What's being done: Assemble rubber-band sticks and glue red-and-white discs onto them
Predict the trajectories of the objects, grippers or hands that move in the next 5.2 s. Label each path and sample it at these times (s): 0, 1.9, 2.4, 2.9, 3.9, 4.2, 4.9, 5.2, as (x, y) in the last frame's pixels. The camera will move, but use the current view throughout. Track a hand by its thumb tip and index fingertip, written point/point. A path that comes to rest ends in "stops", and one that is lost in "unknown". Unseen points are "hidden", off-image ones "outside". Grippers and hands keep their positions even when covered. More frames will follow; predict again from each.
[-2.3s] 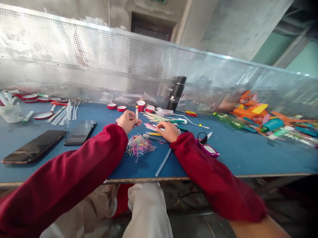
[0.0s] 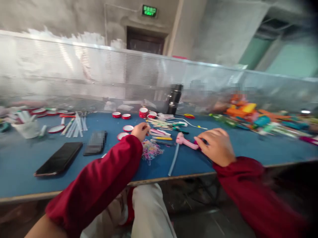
pink hot glue gun with long glue stick: (184, 141) hidden (179, 130) (174, 130) (167, 138) (164, 142) (173, 136) (173, 132)
left hand: (151, 127)/(149, 131) (153, 128)/(151, 131) (156, 129)/(155, 132) (159, 129)/(159, 128) (148, 122)/(148, 121) stops

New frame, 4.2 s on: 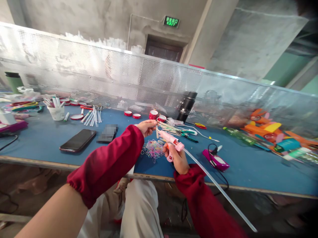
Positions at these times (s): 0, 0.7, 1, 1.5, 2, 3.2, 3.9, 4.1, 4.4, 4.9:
pink hot glue gun with long glue stick: (171, 142) (181, 137) (182, 134) (173, 142) stops
right hand: (170, 145)/(165, 148) (178, 141)/(174, 141) (184, 138)/(174, 141) (176, 146)/(166, 149) (173, 146)/(165, 150) (173, 146)/(167, 156) stops

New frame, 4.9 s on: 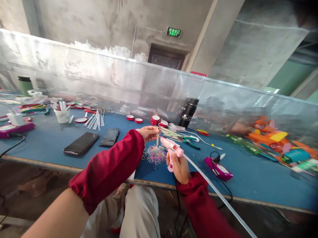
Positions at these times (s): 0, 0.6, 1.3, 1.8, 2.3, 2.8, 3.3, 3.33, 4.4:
right hand: (172, 152)/(168, 163) (173, 152)/(169, 163) (173, 152)/(169, 165) (174, 152)/(166, 157) (176, 151)/(167, 160) (177, 151)/(169, 163) (176, 151)/(170, 164) (176, 151)/(170, 164) (177, 150)/(166, 156)

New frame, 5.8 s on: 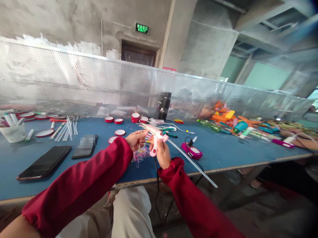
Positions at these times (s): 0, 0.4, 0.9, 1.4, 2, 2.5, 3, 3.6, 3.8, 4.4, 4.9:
small wooden craft stick: hidden hidden hidden hidden hidden (141, 142) (135, 134) (132, 133) (133, 135) stops
pink hot glue gun with long glue stick: (156, 136) (149, 133) (149, 133) (148, 133) (150, 133) (158, 139) (161, 137) (154, 139) (151, 140) (154, 139) (155, 137)
left hand: (148, 132)/(146, 133) (144, 127)/(140, 132) (144, 128)/(139, 133) (144, 126)/(140, 132) (146, 127)/(142, 131) (145, 131)/(146, 132) (135, 123)/(138, 122) (131, 123)/(134, 123) (133, 123)/(136, 124) (132, 124)/(137, 126) (135, 124)/(139, 124)
right hand: (159, 138)/(150, 147) (161, 138)/(162, 135) (163, 139)/(163, 140) (157, 139)/(156, 138) (147, 146)/(147, 144) (155, 144)/(154, 144) (162, 140)/(156, 141) (157, 144)/(151, 143) (155, 146)/(151, 145) (157, 143)/(149, 146) (158, 143)/(149, 144)

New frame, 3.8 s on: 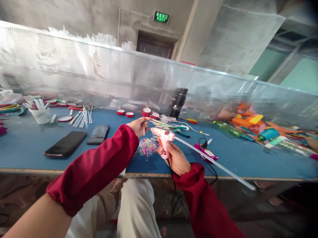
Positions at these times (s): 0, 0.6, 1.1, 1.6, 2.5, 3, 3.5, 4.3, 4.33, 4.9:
small wooden craft stick: (144, 129) (145, 128) (146, 128) (148, 129) (149, 129) (149, 129) (149, 129) (150, 131) (150, 131) (152, 129)
left hand: (145, 118)/(149, 119) (144, 118)/(149, 120) (147, 119)/(152, 119) (149, 120)/(152, 120) stops
right hand: (168, 142)/(163, 141) (170, 140)/(161, 142) (170, 140)/(160, 140) (168, 143)/(158, 145) (167, 142)/(160, 149) (167, 143)/(160, 150) (170, 142)/(160, 145) (172, 141)/(162, 142) stops

